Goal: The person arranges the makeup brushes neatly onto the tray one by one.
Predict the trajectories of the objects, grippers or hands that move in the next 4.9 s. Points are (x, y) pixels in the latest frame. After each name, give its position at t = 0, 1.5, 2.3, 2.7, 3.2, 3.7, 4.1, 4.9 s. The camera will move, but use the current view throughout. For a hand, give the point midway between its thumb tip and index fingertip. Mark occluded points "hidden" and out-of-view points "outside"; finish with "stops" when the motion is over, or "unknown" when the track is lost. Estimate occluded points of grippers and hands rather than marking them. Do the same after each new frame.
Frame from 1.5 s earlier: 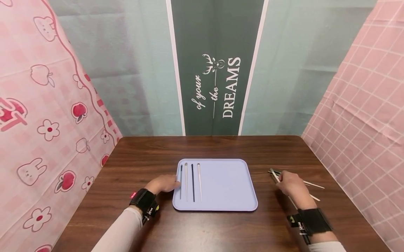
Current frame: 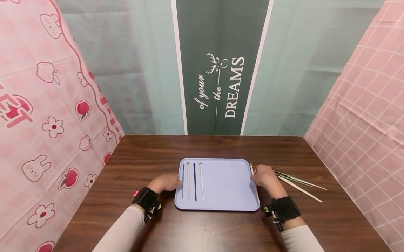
cream makeup brush with grey bristles: (255, 183) (230, 180) (220, 181) (216, 181) (213, 181) stops
right hand: (261, 180) (237, 178) (225, 179) (221, 179) (218, 178) stops

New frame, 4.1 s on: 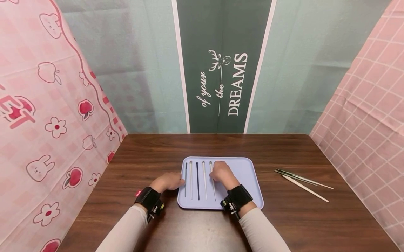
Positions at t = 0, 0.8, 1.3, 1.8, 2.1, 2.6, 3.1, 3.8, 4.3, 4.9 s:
right hand: (218, 177) (218, 178) (218, 179) (218, 177) (220, 172) (228, 169) (241, 172) (254, 172) (266, 173) (280, 177)

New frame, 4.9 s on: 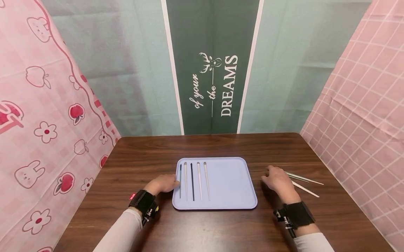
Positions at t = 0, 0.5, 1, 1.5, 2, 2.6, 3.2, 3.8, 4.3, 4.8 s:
white makeup brush with dark tip: (298, 185) (298, 185) (298, 185) (291, 182) (292, 185) (289, 186) (276, 182) (262, 181) (250, 181) (242, 180)
right hand: (272, 175) (281, 178) (287, 181) (290, 183) (294, 185) (290, 183) (279, 177) (266, 174) (256, 175) (247, 174)

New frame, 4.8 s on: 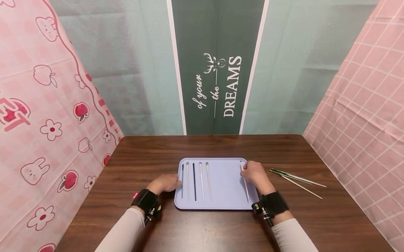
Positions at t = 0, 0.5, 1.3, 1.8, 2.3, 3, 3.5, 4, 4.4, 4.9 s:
white makeup brush with dark tip: (244, 181) (236, 180) (228, 180) (224, 180) (222, 180) (218, 180) stops
right hand: (249, 174) (241, 173) (233, 175) (229, 175) (227, 175) (224, 175) stops

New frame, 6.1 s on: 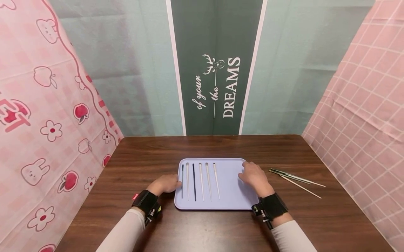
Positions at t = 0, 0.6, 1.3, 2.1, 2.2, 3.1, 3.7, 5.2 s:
slim cream makeup brush: (300, 186) (300, 186) (300, 186) (300, 186) (300, 186) (297, 186) (296, 187) (277, 183)
right hand: (247, 172) (263, 173) (280, 179) (294, 186) (296, 187) (302, 189) (304, 189) (283, 183)

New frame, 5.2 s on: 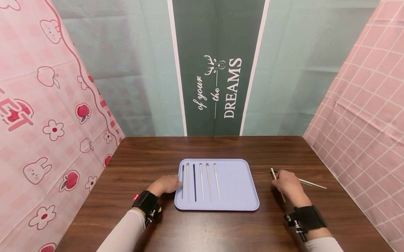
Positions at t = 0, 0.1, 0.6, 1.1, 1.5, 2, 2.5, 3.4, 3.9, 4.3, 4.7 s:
slim cream makeup brush: (278, 184) (276, 183) (264, 181) (256, 180) (250, 180) (242, 179) (235, 179) (227, 180) stops
right hand: (283, 184) (282, 184) (270, 183) (262, 182) (255, 181) (248, 181) (241, 180) (233, 180) stops

